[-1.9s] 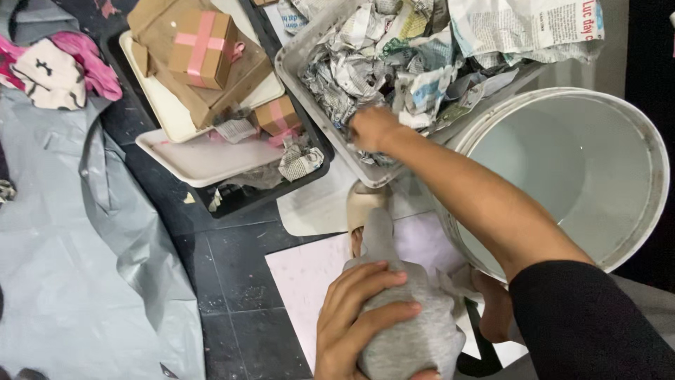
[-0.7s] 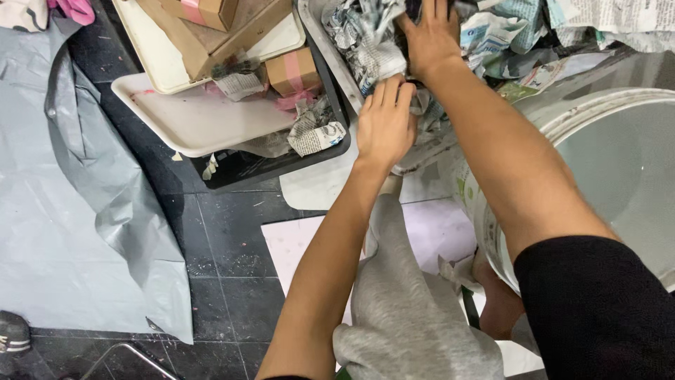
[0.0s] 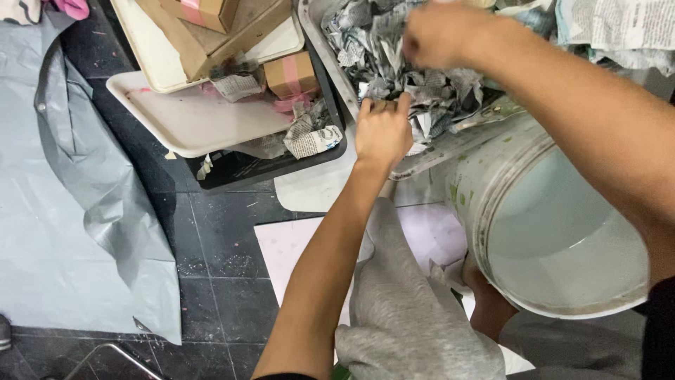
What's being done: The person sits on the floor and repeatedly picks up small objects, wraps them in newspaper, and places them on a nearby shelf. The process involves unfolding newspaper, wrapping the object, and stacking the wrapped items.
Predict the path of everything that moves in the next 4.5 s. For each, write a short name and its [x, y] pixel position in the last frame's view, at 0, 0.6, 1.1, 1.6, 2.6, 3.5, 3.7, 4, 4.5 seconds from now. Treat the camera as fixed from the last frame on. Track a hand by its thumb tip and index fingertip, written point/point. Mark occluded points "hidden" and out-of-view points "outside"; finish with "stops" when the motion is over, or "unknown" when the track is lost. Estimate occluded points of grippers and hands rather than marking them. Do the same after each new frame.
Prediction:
newspaper sheet with red letters and blue headline: [455, 0] [455, 0] [455, 0] [455, 0] [466, 82] [408, 84] [354, 133] [289, 175] [353, 342]
crumpled newspaper sheet with light blue print: [527, 15] [527, 15] [527, 15] [527, 15] [493, 25] [550, 104] [541, 125] [465, 121] [524, 120]
bunch of crumpled newspaper scraps: [392, 65] [388, 61] [376, 44] [374, 42] [513, 286] stops
left hand: [402, 120]/[403, 100] [410, 128]/[402, 96] [399, 129]/[401, 105] [404, 132]/[400, 108] [444, 112]/[427, 63] [399, 111]/[408, 66] [331, 153]/[369, 119] [267, 177]/[281, 156] outside/[329, 360]
right hand: [424, 57]/[421, 51] [408, 91]/[385, 71] [355, 81]/[351, 41] [360, 47]/[360, 43] [498, 42]/[483, 40] [581, 49]/[562, 35] [559, 67]/[545, 49] [520, 59]/[514, 33] outside/[412, 362]

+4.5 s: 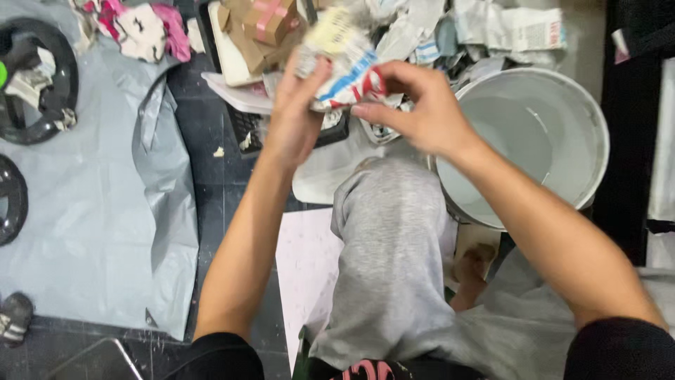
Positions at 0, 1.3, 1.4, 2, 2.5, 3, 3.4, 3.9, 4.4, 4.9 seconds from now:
newspaper sheet with red letters and blue headline: [341, 65] [580, 295] [579, 296] [581, 285] [600, 276] [596, 246] [613, 260] [655, 251] outside [664, 259]
left hand: [321, 64]/[328, 45] [529, 313]/[600, 259] [521, 307]/[601, 260] [538, 239]/[555, 235] [503, 249]/[545, 230] [523, 269]/[567, 231] [599, 298]/[606, 254] outside outside outside
right hand: [372, 107]/[373, 84] [579, 318]/[591, 289] [586, 320]/[599, 289] [653, 322]/[666, 312] outside [617, 290]/[649, 260] [640, 291]/[643, 274] outside outside outside

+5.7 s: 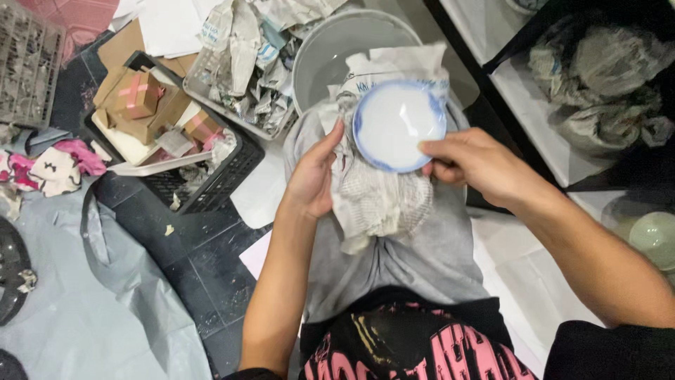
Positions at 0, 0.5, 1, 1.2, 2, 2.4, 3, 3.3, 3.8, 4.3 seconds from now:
newspaper sheet with red letters and blue headline: [382, 158] [378, 167] [384, 183] [380, 186] [412, 206] [424, 189] [402, 169] [410, 134] [400, 148] [367, 153]
small white bowl with blue rim: [399, 127] [379, 157] [388, 165] [386, 172] [407, 192] [405, 167] [390, 150] [414, 130] [420, 124] [531, 53]
left hand: [340, 126]/[367, 123] [366, 176]/[368, 142] [370, 172]/[372, 144] [345, 142]/[367, 128] [388, 184]/[407, 135] [386, 175]/[400, 121] [371, 167]/[365, 112] [400, 123]/[388, 69] [371, 134]/[368, 124] [344, 136]/[348, 121]
right hand: [427, 143]/[429, 172] [426, 161]/[436, 109] [420, 147]/[411, 139] [418, 154]/[406, 144] [408, 170]/[402, 142] [431, 160]/[435, 117] [423, 170]/[436, 129] [393, 148]/[398, 127] [359, 97]/[361, 97] [523, 66]/[503, 69]

